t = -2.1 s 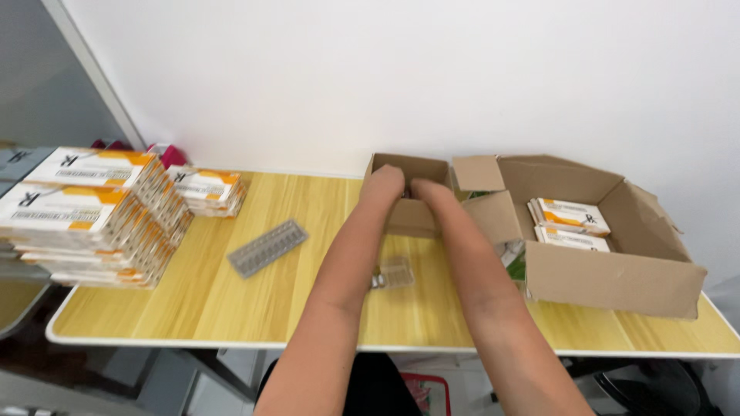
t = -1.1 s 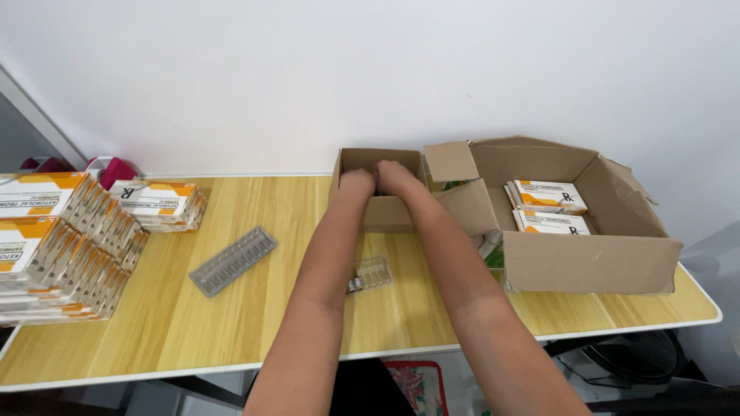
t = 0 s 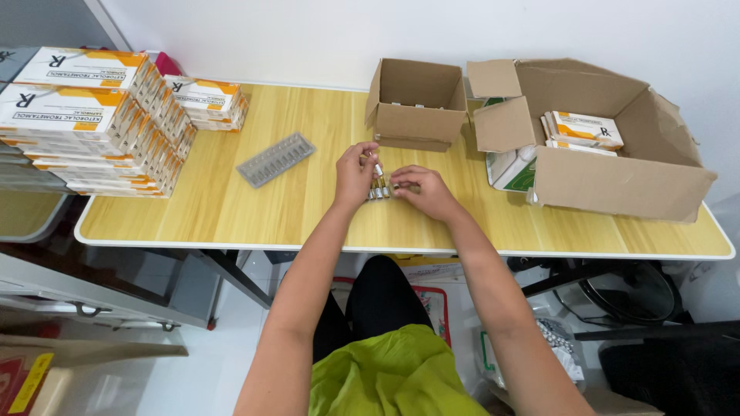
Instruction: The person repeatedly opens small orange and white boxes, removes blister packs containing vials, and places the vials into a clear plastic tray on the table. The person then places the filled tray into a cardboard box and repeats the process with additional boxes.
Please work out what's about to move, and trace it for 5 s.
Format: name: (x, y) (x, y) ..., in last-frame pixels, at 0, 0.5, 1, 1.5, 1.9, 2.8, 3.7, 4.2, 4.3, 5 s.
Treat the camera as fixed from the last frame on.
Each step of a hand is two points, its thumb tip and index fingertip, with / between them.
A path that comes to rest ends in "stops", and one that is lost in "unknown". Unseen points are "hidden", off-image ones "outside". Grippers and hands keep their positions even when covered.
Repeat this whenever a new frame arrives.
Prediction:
small glass ampoule: (377, 169) (376, 168) (390, 172) (387, 187) stops
small glass ampoule: hidden hidden hidden hidden hidden hidden hidden (415, 166) (411, 170) (398, 164)
left hand: (375, 156)/(377, 147) (376, 156)/(377, 146) (393, 165)/(390, 159) (385, 172)/(385, 166) (386, 164)/(385, 158) (398, 112)/(396, 116) (398, 82)/(397, 86) (378, 152)/(378, 165) (379, 159)/(379, 171) (386, 172)/(384, 174)
right hand: (397, 194)/(392, 181) (394, 199)/(389, 191) (395, 179)/(398, 172) (391, 190)/(391, 182) (396, 184)/(395, 181) (416, 121)/(416, 121) (423, 58)/(420, 47) (403, 172)/(399, 162) (399, 176)/(397, 166) (401, 171)/(399, 155)

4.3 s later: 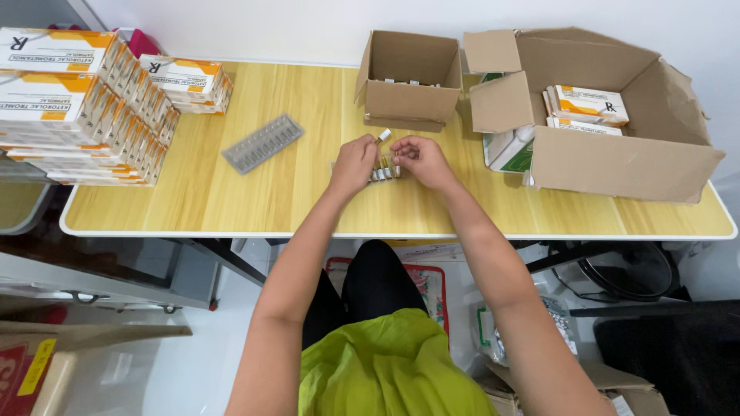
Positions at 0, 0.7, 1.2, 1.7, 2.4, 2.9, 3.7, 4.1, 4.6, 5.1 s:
clear plastic ampoule tray: (378, 172) (378, 172) (378, 172) (378, 172) (378, 172) (378, 172) (378, 172) (364, 171) (351, 170) (361, 165)
orange and white medicine box: (585, 127) (585, 127) (585, 127) (585, 127) (577, 134) (571, 132) (527, 64) (365, 122) (265, 184) (273, 184)
small glass ampoule: (383, 136) hidden hidden hidden (376, 176) (376, 176) hidden hidden hidden hidden
small glass ampoule: (407, 153) (392, 147) (400, 166) (393, 170) (384, 175) (384, 175) hidden hidden hidden hidden
left hand: (371, 143)/(372, 155) (379, 156)/(377, 159) (380, 158)/(377, 159) (382, 154)/(378, 155) (544, 135)/(541, 129) (541, 146)/(538, 145) (504, 65)/(489, 50) (386, 177)/(369, 112) (307, 207)/(308, 174) (317, 201)/(320, 183)
right hand: (394, 159)/(392, 150) (395, 155)/(392, 138) (396, 168)/(400, 161) (399, 162)/(399, 156) (588, 162)/(573, 143) (593, 142)/(569, 135) (552, 61)/(547, 47) (358, 147)/(346, 109) (351, 164)/(352, 148) (364, 186)/(365, 163)

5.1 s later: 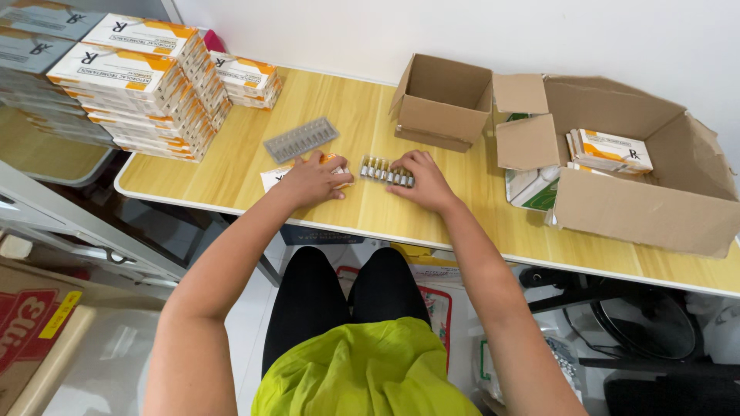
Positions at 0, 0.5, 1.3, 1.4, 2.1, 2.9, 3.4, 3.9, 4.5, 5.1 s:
clear plastic ampoule tray: (388, 172) (380, 169) (380, 186) (376, 191) hidden hidden hidden hidden hidden hidden
orange and white medicine box: (306, 177) (312, 183) (310, 178) (318, 185) (336, 184) (384, 140) (388, 140) (386, 140) (343, 80) (256, 59)
left hand: (344, 199)/(349, 183) (350, 207)/(359, 196) (341, 209)/(359, 191) (349, 216)/(370, 181) (370, 208)/(372, 159) (406, 140)/(370, 104) (410, 146)/(370, 105) (413, 151)/(370, 109) (359, 112)/(365, 86) (291, 91)/(271, 66)
right hand: (390, 191)/(394, 170) (382, 189)/(389, 168) (390, 207)/(387, 187) (381, 212)/(378, 188) (389, 176)/(387, 165) (396, 126)/(396, 118) (400, 127)/(400, 120) (395, 146)/(395, 132) (392, 102)/(394, 102) (349, 149)/(349, 143)

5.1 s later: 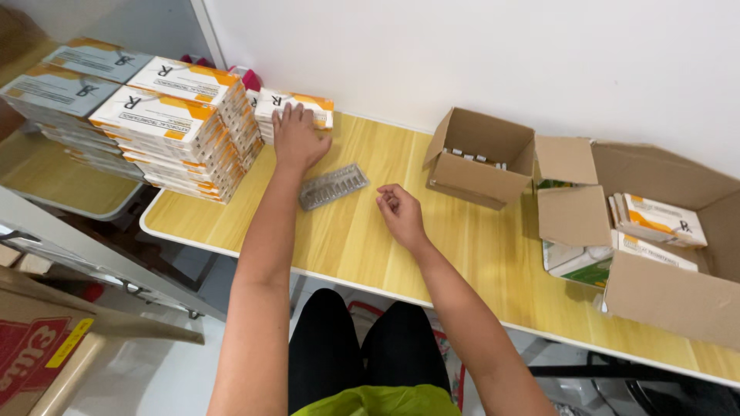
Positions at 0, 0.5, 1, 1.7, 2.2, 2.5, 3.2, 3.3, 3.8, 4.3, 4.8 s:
orange and white medicine box: (295, 110) (280, 105) stops
stack of clear plastic trays: (333, 186) (333, 186) (333, 186) (369, 188) (374, 187) (377, 190) (386, 186) (388, 187) (359, 196) (330, 156) (315, 193)
clear plastic ampoule tray: hidden hidden hidden hidden hidden hidden hidden hidden hidden (373, 196) (417, 222)
left hand: (325, 138)/(307, 113) (309, 124)/(293, 107) (332, 155)/(315, 128) (384, 211)/(363, 178) (389, 203)/(367, 175) (392, 210)/(370, 182) (393, 199)/(385, 169) (393, 200)/(385, 176) (395, 201)/(393, 192) (339, 154)/(336, 151) (385, 180)/(373, 177)
right hand: (379, 201)/(379, 195) (375, 203)/(375, 197) (374, 203)/(375, 198) (391, 191)/(389, 171) (393, 191)/(387, 170) (394, 199)/(390, 177) (398, 193)/(404, 192) (399, 193)/(403, 198) (405, 189)/(403, 192) (410, 192)/(411, 197) (459, 230)/(468, 235)

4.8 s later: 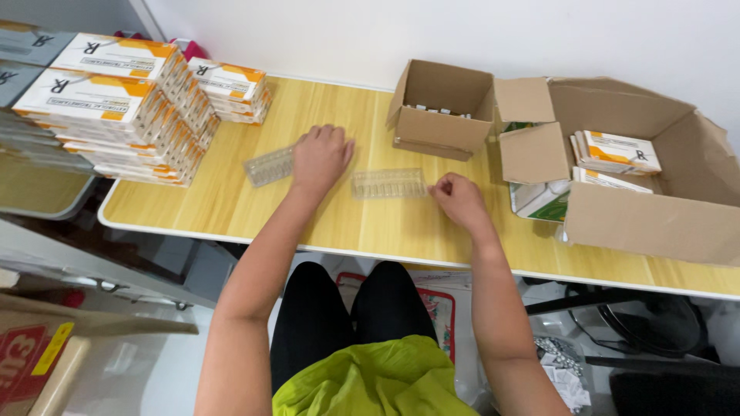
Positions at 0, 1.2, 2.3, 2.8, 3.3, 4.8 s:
small glass ampoule: hidden hidden (409, 104) (346, 157) (347, 168) (358, 173)
small glass ampoule: hidden hidden hidden (398, 180) (368, 183) (360, 195)
left hand: (351, 143)/(338, 141) (427, 131)/(427, 132) (404, 95)/(405, 92) (340, 152)/(345, 148) (342, 160)/(346, 155) (357, 168)/(356, 161)
right hand: (431, 187)/(441, 191) (439, 126)/(439, 129) (440, 108)/(436, 103) (400, 167)/(397, 158) (368, 170)/(371, 164) (369, 169)/(369, 165)

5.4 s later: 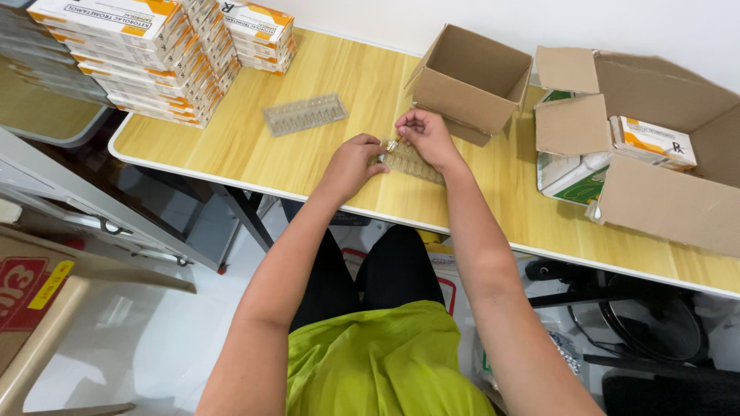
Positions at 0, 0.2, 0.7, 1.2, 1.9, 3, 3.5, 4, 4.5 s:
small open cardboard box: (471, 83) (471, 83) (471, 83) (471, 83) (471, 83) (473, 109) (473, 109) (468, 94) (468, 94)
small glass ampoule: hidden hidden hidden hidden hidden hidden hidden (445, 45) (399, 119)
small glass ampoule: hidden hidden hidden hidden hidden hidden hidden (486, 55) (410, 155)
left hand: (386, 172)/(384, 152) (387, 171)/(383, 151) (387, 167)/(392, 150) (389, 164)/(395, 151) (396, 166)/(397, 157) (457, 100)/(456, 101) (463, 88)/(464, 88) (443, 53)/(438, 51) (399, 120)/(402, 135)
right hand: (398, 130)/(398, 126) (393, 142)/(393, 137) (394, 145)/(396, 146) (401, 143)/(403, 144) (405, 138)/(410, 129) (467, 124)/(463, 124) (479, 107)/(481, 102) (484, 52)/(482, 44) (414, 157)/(411, 151)

